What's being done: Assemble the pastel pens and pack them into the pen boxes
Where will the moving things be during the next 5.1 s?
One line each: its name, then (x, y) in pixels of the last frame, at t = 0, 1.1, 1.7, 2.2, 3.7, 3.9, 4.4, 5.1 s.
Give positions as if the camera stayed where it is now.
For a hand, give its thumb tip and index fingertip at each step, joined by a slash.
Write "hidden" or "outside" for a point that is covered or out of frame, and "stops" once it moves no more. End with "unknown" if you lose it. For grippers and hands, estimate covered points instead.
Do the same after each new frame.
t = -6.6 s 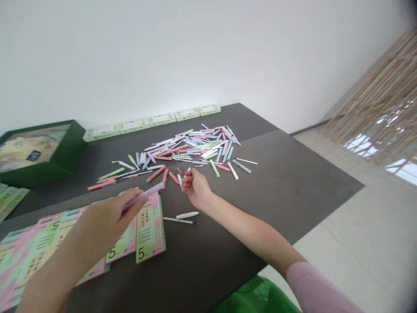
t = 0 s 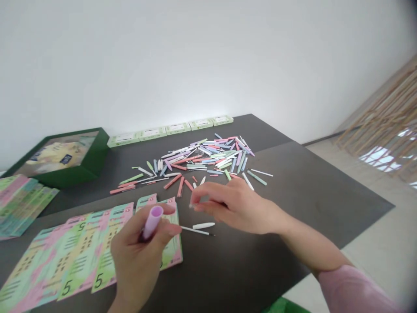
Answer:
lilac pen barrel: (152, 223) (153, 235) (162, 225) (159, 221) (175, 198) (177, 194) (187, 180) (203, 179)
small clear plastic pen insert: (192, 203) (179, 221) hidden hidden hidden hidden hidden hidden
left hand: (176, 216)/(174, 212) (178, 220)/(177, 225) (162, 215)/(171, 211) (167, 211)/(173, 211) (175, 232)/(180, 189) (180, 232)/(193, 220) (183, 226)/(196, 211) (148, 203)/(149, 190)
right hand: (195, 207)/(191, 208) (196, 218)/(182, 220) (195, 207)/(195, 221) (176, 211)/(182, 214) (179, 180)/(181, 182) (184, 170)/(182, 177) (193, 156)/(186, 169) (208, 172)/(206, 173)

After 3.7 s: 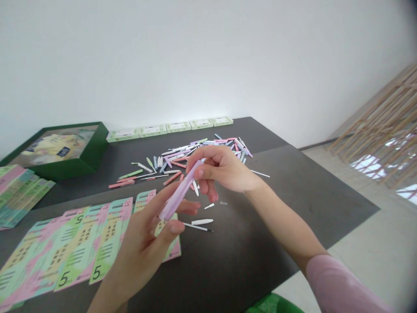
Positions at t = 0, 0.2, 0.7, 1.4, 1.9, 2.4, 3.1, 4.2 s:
lilac pen barrel: (182, 190) (184, 186) (192, 174) (204, 176) (198, 180) (190, 186) hidden (197, 182)
left hand: (182, 220)/(186, 182) (186, 221)/(196, 212) (188, 216)/(199, 204) (152, 196)/(151, 184) (150, 197)/(150, 185) (196, 192)/(195, 189) (168, 184)/(166, 170) (196, 191)/(195, 196)
right hand: (188, 171)/(187, 175) (192, 163)/(188, 170) (200, 150)/(190, 164) (209, 170)/(206, 171) (202, 184)/(200, 186) (188, 183)/(198, 183) (191, 177)/(195, 180) (192, 170)/(197, 180)

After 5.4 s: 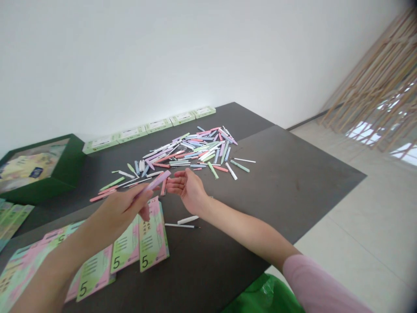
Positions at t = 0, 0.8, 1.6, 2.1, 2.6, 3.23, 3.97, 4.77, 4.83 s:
lilac pen barrel: (152, 185) (160, 197) (163, 200) (119, 191) (130, 193) (143, 196) stops
left hand: (155, 193)/(153, 202) (164, 199)/(167, 192) (166, 198)/(170, 192) (144, 190)/(143, 196) (146, 195)/(148, 198) (143, 200)/(149, 199) (143, 200)/(149, 201) (148, 202)/(154, 204) (149, 202)/(155, 204)

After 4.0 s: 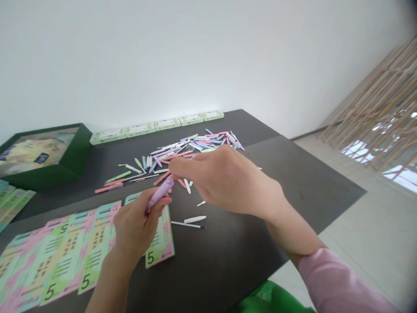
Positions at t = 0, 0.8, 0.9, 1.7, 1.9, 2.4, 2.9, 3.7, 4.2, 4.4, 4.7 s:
lilac pen barrel: (160, 193) (160, 192) (161, 192) (162, 198) (163, 196) (167, 190) (172, 189) (173, 185) (177, 188) (175, 190) (171, 194)
left hand: (160, 194)/(163, 196) (163, 196)/(168, 199) (165, 197)/(169, 200) (168, 195)/(167, 199) (167, 195)/(168, 196) (166, 193)/(172, 190) (173, 202)/(177, 181) (170, 195)/(169, 181) (179, 196)/(181, 195) (170, 197)/(177, 187) (165, 200)/(176, 190)

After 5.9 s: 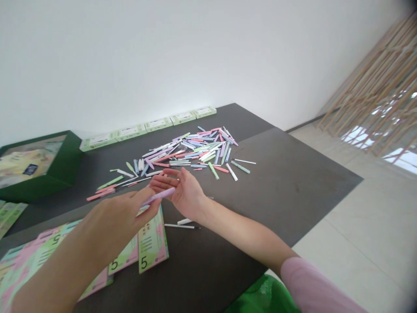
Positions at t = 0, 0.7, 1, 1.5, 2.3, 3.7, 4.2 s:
lilac pen barrel: (158, 197) (151, 186) (158, 191) (159, 195) (117, 194) (138, 194) (139, 196)
small clear plastic pen insert: (173, 178) hidden hidden hidden (151, 190) hidden hidden
left hand: (159, 199)/(157, 201) (168, 186)/(160, 194) (172, 192)/(167, 183) (164, 190)/(167, 184) (145, 189)/(142, 189) (144, 190)/(147, 184) (145, 190)/(150, 187)
right hand: (181, 171)/(166, 171) (178, 165)/(168, 174) (177, 157)/(156, 172) unknown

